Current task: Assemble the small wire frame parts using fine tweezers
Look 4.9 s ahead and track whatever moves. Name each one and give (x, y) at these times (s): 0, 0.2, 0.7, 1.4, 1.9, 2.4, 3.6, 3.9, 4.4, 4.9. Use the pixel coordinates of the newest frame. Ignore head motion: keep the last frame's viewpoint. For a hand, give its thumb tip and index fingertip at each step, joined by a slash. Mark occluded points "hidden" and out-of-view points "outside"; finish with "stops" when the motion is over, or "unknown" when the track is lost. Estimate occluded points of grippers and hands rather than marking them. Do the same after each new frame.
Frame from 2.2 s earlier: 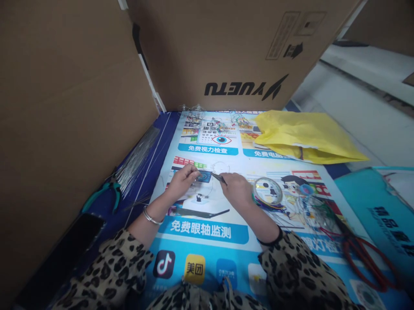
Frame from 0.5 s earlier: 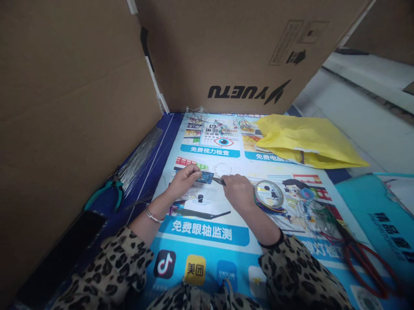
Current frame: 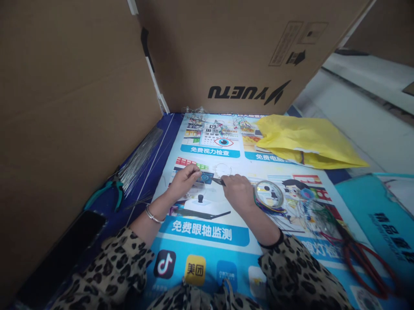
left hand: (201, 173)/(200, 177) (201, 173)/(199, 177) (201, 173)/(199, 177) (202, 174)/(202, 178) (204, 174)/(202, 178) (199, 175)/(199, 176) (200, 176)/(197, 181) (201, 175)/(197, 182) (203, 177)/(206, 182) (202, 181)/(204, 184)

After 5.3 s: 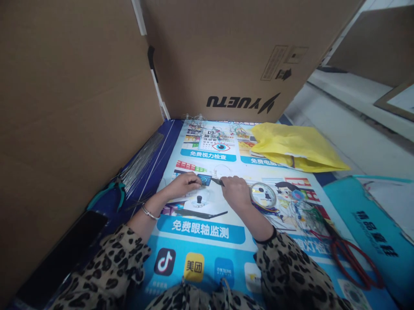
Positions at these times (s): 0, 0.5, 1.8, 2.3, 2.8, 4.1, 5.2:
small needle-nose pliers: (219, 182) (218, 182) (218, 183) (217, 183) (217, 182) (219, 182) (213, 188)
thin silver wire frame: (210, 179) (209, 179) (208, 180) (208, 181) (209, 180) (210, 179) (204, 186)

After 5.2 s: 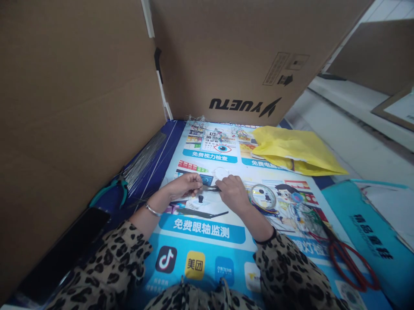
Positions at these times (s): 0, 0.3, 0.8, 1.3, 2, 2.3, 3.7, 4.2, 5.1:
left hand: (203, 185)/(200, 186) (205, 185)/(202, 186) (204, 183)/(204, 183) (204, 184)/(202, 184) (204, 182)/(203, 182) (205, 183)/(205, 183) (205, 183)/(205, 183) (203, 182)/(204, 182) (206, 184)/(209, 184)

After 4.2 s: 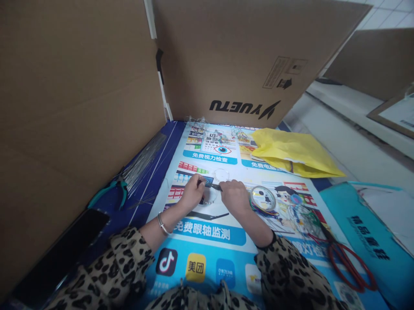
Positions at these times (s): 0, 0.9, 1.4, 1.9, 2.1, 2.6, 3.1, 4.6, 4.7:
small needle-nose pliers: (218, 187) (220, 184) (220, 185) (220, 186) (224, 181) (219, 184) stops
left hand: (204, 183)/(205, 183) (207, 185)/(209, 185) (205, 183)/(206, 185) (201, 178)/(202, 179) (204, 179)/(204, 182) (205, 185)/(208, 187) (208, 189)/(210, 193) stops
right hand: (224, 189)/(223, 189) (223, 187)/(223, 188) (222, 188)/(221, 186) (222, 187)/(219, 182) (226, 184)/(224, 180) (226, 184)/(222, 181) (223, 185)/(220, 183) stops

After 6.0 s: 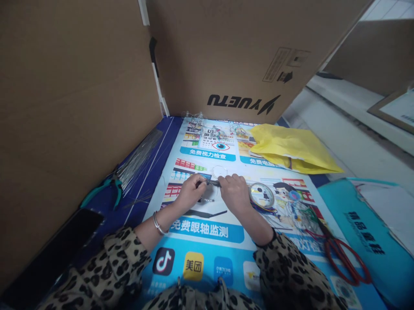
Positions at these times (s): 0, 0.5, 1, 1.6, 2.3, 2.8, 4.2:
right hand: (222, 184)/(220, 181) (222, 184)/(220, 182) (223, 184)/(220, 182) (222, 183)/(219, 179) (222, 183)/(220, 181) (223, 184)/(219, 179) (211, 186)/(216, 184)

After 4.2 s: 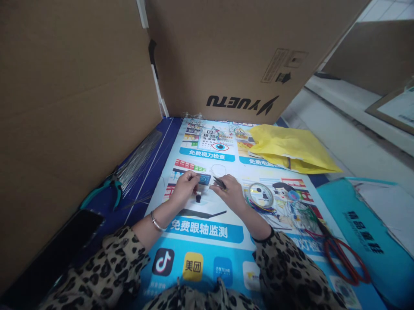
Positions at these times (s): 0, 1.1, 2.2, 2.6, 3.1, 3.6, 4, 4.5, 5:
small needle-nose pliers: (219, 183) (220, 179) (217, 181) (217, 181) (218, 182) (218, 182) (218, 182) (215, 184) (212, 189)
thin silver wire frame: (208, 177) (209, 184) (209, 187) (209, 186) (209, 187) (209, 187) (210, 186) (207, 184) (205, 188)
left hand: (202, 177)/(198, 180) (206, 180)/(203, 185) (212, 188)/(205, 191) (211, 192)/(203, 193) (207, 192)/(207, 196) (208, 190)/(204, 196) (206, 191)/(206, 194) (201, 184)/(207, 184) (202, 189)/(205, 191)
right hand: (210, 187)/(215, 185) (215, 184)/(216, 185) (212, 187)/(212, 188) (212, 187)/(211, 188) (211, 186)/(209, 187) (211, 187)/(210, 187) (211, 185)/(210, 185) (221, 186)/(219, 185) (219, 189)/(215, 187)

